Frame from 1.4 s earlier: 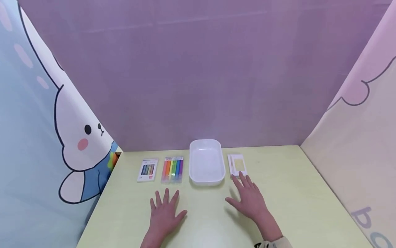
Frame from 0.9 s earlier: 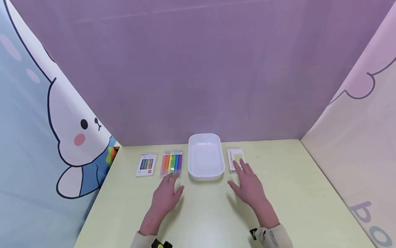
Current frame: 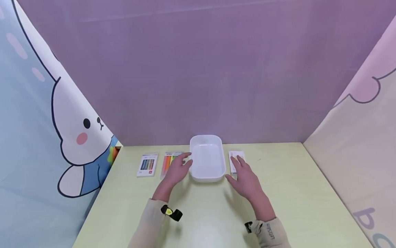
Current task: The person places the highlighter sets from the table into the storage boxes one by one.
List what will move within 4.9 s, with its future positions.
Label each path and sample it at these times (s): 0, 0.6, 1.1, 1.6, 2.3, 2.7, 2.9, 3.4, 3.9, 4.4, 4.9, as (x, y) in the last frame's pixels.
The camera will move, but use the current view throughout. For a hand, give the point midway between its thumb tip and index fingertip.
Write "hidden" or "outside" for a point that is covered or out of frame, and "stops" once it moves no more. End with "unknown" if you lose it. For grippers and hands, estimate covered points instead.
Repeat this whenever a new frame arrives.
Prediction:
white highlighter box with yellow panel: (237, 162) (237, 162) (237, 162) (237, 162) (237, 162) (237, 162) (237, 162) (237, 161) (238, 159) (237, 152) (227, 148)
right hand: (228, 166) (228, 164) (233, 160) (236, 155) (233, 154) (232, 159) (232, 159) (233, 157) (235, 155) (234, 147) (223, 145)

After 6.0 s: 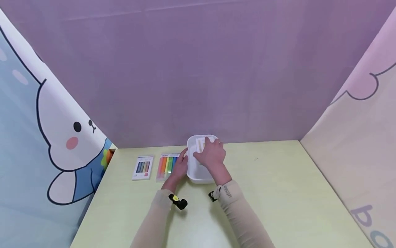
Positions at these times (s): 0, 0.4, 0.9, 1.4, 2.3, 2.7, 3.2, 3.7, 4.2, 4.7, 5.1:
white highlighter box with yellow panel: (205, 149) (204, 152) (204, 153) (205, 166) stops
right hand: (200, 146) (198, 148) (198, 148) (199, 150) (213, 148) (218, 150) (218, 154) (218, 158) stops

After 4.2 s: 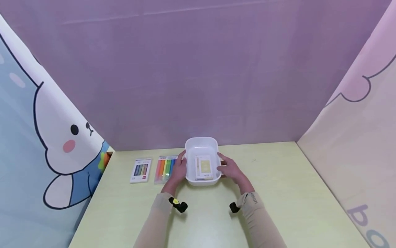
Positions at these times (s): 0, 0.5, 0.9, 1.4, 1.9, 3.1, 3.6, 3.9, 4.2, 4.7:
left hand: (184, 154) (184, 153) (184, 154) (172, 158) (169, 167) (165, 171) (165, 170) (166, 171) (166, 171) (164, 167)

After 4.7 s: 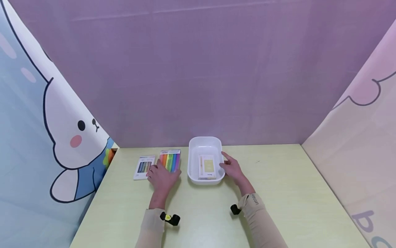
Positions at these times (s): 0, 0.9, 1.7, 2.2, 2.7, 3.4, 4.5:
clear pack of rainbow highlighters: (170, 163) (185, 156) (201, 155) (202, 154) (204, 164) stops
left hand: (168, 165) (184, 156) (199, 155) (202, 153) (208, 153) (191, 155) (147, 161)

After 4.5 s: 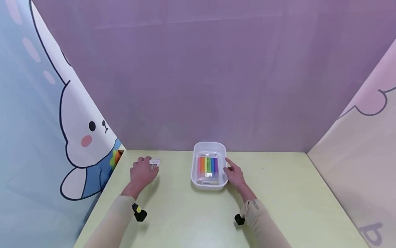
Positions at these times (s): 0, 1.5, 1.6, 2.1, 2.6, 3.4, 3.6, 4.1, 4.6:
white highlighter box with colored stripes: (150, 169) (150, 169) (150, 169) (153, 170) (161, 170) (182, 164) (187, 163) (199, 161) (205, 159)
left hand: (152, 163) (150, 171) (150, 171) (152, 172) (160, 173) (181, 166) (187, 165) (197, 162) (205, 160)

